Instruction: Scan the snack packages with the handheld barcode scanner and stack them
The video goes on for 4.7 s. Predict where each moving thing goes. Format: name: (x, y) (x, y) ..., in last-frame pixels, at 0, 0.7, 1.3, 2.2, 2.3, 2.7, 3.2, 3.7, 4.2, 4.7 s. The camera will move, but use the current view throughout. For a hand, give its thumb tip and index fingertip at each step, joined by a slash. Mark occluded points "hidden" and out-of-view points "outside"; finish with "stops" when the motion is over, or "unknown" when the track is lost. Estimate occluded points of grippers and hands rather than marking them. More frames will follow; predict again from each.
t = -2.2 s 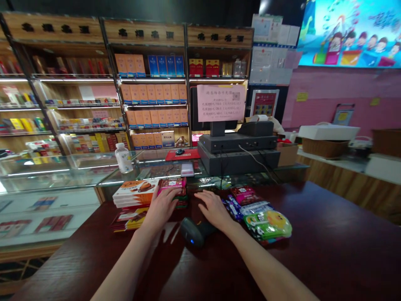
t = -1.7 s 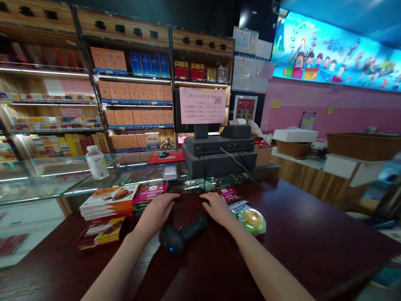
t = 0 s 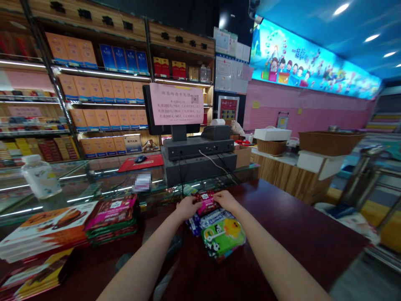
pink hazelnut chocolate packet: (206, 201) (172, 201) (134, 206) (124, 214) (124, 214) (125, 225) (120, 234) (123, 235) (131, 225) (121, 236)
left hand: (202, 203)/(201, 206) (164, 204)/(168, 199) (119, 221)/(119, 205) (101, 241)/(104, 211) (102, 240)/(105, 211) (103, 241)/(107, 220) (101, 235)/(94, 250) (105, 232)/(101, 237) (120, 247)/(106, 213) (113, 248)/(107, 213)
right hand: (212, 198)/(211, 203) (186, 199)/(181, 196) (155, 213)/(150, 201) (158, 222)/(143, 207) (156, 221)/(143, 207) (157, 220)/(150, 217) (147, 224)/(150, 228) (146, 223)/(149, 226) (153, 215)/(156, 219) (140, 228)/(142, 233)

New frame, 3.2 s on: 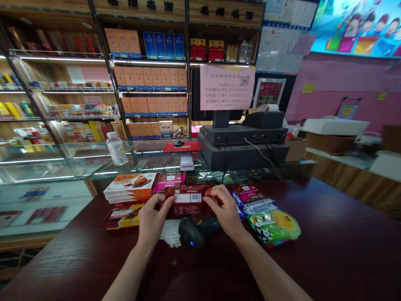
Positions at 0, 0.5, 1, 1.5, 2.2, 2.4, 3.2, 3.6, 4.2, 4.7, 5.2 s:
pink hazelnut chocolate packet: (187, 200) (188, 201) (194, 195) (187, 202) (181, 195) (173, 191) (164, 188) (165, 189) (168, 190) stops
black handheld barcode scanner: (197, 232) (197, 232) (197, 232) (197, 232) (197, 232) (197, 232) (197, 226) (196, 207) (197, 204) (196, 214) (193, 227)
left hand: (173, 197)/(166, 207) (175, 196)/(169, 199) (184, 210)/(176, 181) (177, 210)/(174, 182) (168, 207)/(167, 183) (162, 204)/(159, 180) (154, 202)/(149, 179) (154, 203)/(151, 179) (156, 204)/(155, 180) stops
right hand: (207, 197)/(209, 201) (204, 196)/(204, 199) (210, 191)/(210, 195) (202, 199)/(202, 203) (208, 202)/(205, 185) (217, 230)/(203, 206) (210, 235)/(198, 214) (208, 220)/(199, 196) (209, 217)/(200, 191) (208, 225)/(197, 195) (207, 238)/(191, 209)

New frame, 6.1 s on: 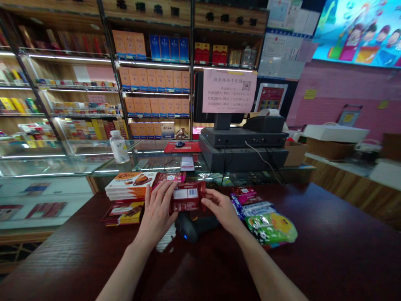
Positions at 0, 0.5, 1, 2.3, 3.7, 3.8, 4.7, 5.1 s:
pink hazelnut chocolate packet: (186, 196) (189, 196) (188, 197) (187, 188) (169, 177) (170, 177) (172, 175) (174, 178)
left hand: (173, 206)/(177, 184) (175, 206)/(175, 181) (171, 197)/(169, 190) (166, 199)/(170, 189) (157, 187)/(165, 182) (157, 186)/(165, 182) (157, 188)/(166, 177) (164, 188)/(173, 179)
right hand: (202, 200)/(199, 191) (203, 198)/(201, 200) (204, 196)/(203, 196) (200, 207)/(203, 183) (180, 187)/(181, 177) (181, 187)/(181, 177) (182, 188)/(185, 176) (190, 190)/(191, 179)

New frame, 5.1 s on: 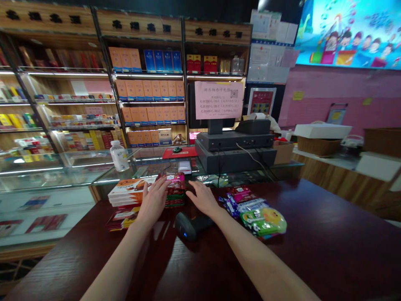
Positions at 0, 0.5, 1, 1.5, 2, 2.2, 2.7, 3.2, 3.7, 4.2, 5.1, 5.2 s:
pink hazelnut chocolate packet: (241, 195) (241, 195) (241, 195) (237, 195) (239, 194) (240, 194) (241, 192) (242, 186) (224, 182) (202, 185) (199, 188) (199, 188)
left hand: (164, 191)/(171, 182) (184, 191)/(192, 187) (211, 195)/(219, 192) (229, 199)/(232, 192) (234, 194)/(230, 189) (234, 193)/(232, 188) unknown
right hand: (188, 192)/(189, 182) (208, 195)/(205, 188) (234, 194)/(226, 190) (249, 192)/(241, 188) (256, 194)/(250, 187) (255, 192)/(248, 186) (254, 190)/(247, 185) (256, 186)/(250, 180) (239, 184)/(235, 175) (214, 187)/(212, 177) (214, 193)/(214, 188) (214, 193)/(213, 190)

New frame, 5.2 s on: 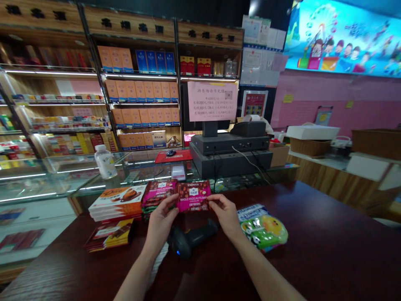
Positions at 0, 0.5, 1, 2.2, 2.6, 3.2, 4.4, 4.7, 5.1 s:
pink hazelnut chocolate packet: (194, 196) (189, 194) (194, 196) (197, 204) (199, 204) (195, 209) (184, 201) (174, 196) (169, 195)
left hand: (179, 208)/(177, 196) (175, 206)/(172, 190) (181, 211)/(178, 191) (180, 207)/(177, 200) (184, 212)/(181, 190) (183, 222)/(183, 189) (173, 213)/(173, 188) (165, 209)/(161, 186) (160, 208)/(156, 185)
right hand: (210, 202)/(208, 199) (213, 211)/(204, 191) (216, 203)/(210, 195) (213, 199)/(212, 201) (215, 199)/(215, 187) (211, 205)/(206, 197) (210, 205)/(206, 193) (202, 244)/(194, 226) (198, 248)/(186, 229)

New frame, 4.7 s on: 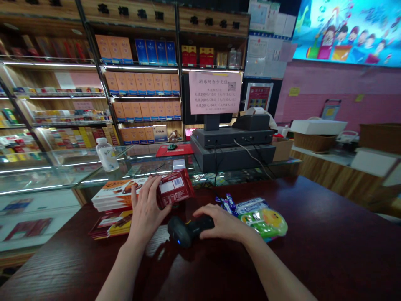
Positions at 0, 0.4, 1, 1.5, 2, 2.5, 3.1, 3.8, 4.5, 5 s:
pink hazelnut chocolate packet: (174, 188) (170, 187) (166, 186) (167, 187) (168, 188) (168, 187) (167, 188) (169, 188) (187, 195) (191, 195)
black handheld barcode scanner: (187, 231) (185, 232) (191, 210) (195, 204) (194, 206) (194, 207) (191, 227) stops
left hand: (165, 201)/(162, 178) (161, 200)/(157, 178) (157, 198)/(153, 177) (157, 199)/(156, 178) (158, 199)/(157, 178) (157, 200)/(156, 178) (157, 200)/(155, 178) (159, 199)/(156, 177) (174, 204)/(177, 182) (177, 204)/(172, 180)
right hand: (202, 235)/(194, 218) (198, 238)/(187, 220) (201, 221)/(195, 201) (203, 217)/(198, 196) (203, 219)/(197, 201) (203, 219)/(198, 201) (203, 235)/(191, 210) (205, 240)/(191, 217) (204, 200)/(202, 189) (205, 199)/(202, 198)

